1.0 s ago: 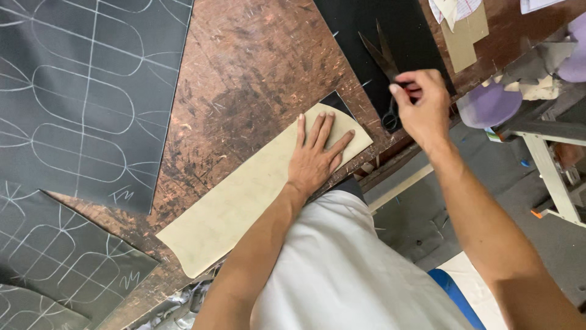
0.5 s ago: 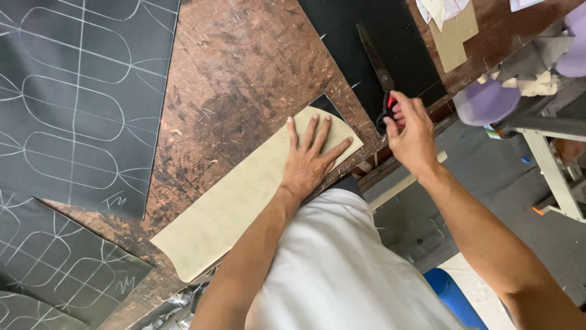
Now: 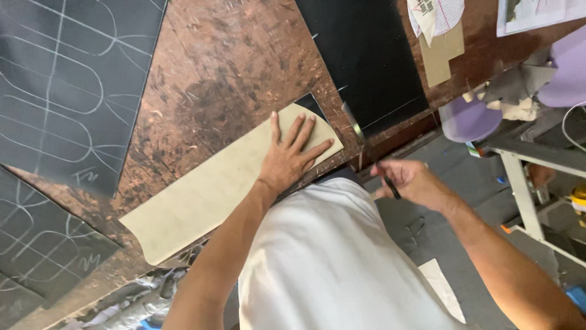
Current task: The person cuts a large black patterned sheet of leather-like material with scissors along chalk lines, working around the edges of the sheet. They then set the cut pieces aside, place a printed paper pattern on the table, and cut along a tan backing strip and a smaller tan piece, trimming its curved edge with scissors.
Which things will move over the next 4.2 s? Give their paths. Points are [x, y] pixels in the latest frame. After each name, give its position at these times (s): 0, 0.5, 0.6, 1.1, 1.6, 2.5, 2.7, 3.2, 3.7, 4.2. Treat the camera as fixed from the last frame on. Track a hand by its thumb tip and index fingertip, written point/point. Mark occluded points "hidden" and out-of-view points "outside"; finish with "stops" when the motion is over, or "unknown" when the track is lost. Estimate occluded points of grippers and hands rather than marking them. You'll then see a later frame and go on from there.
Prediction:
scissors with red and black handles: [368, 149] [361, 160] [361, 159] [358, 161] [359, 161] [357, 155] [357, 155] [357, 154] [355, 147] [353, 140]
left hand: [317, 161]/[335, 138] [316, 161]/[334, 139] [316, 162]/[334, 139] [317, 160]/[335, 139] [319, 160]/[336, 140] [320, 155]/[327, 127] [319, 154]/[325, 125] [320, 154]/[324, 125] [319, 153]/[319, 124] [320, 153]/[317, 122]
right hand: [378, 191]/[373, 171] [381, 204]/[374, 188] [379, 202]/[373, 187] [367, 203]/[369, 190] [366, 201]/[370, 190] [367, 194]/[371, 182] [367, 194]/[371, 182] [369, 193]/[369, 181] [368, 186]/[370, 173] [368, 179]/[370, 165]

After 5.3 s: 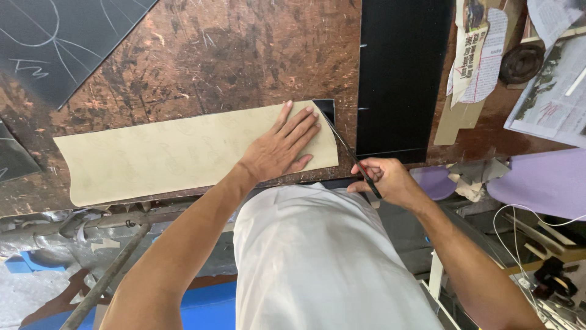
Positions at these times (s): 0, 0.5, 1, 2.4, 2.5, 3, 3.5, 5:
scissors with red and black handles: [349, 151] [351, 148] [352, 145] [420, 91] stops
long tan-backed black leather sheet with chalk lines: [197, 153] [197, 153] [197, 154] [214, 144] [214, 143] [205, 145] outside hidden
left hand: [312, 158]/[317, 122] [312, 158]/[316, 122] [312, 157]/[316, 120] [93, 194]/[70, 188] [101, 184]/[75, 177] [38, 141]/[51, 133] outside [274, 198]/[275, 167]
right hand: [349, 190]/[355, 176] [351, 182]/[356, 169] [352, 182]/[358, 167] [365, 128]/[376, 101] [345, 136]/[354, 111] [336, 140]/[352, 113] outside [246, 150]/[274, 66]

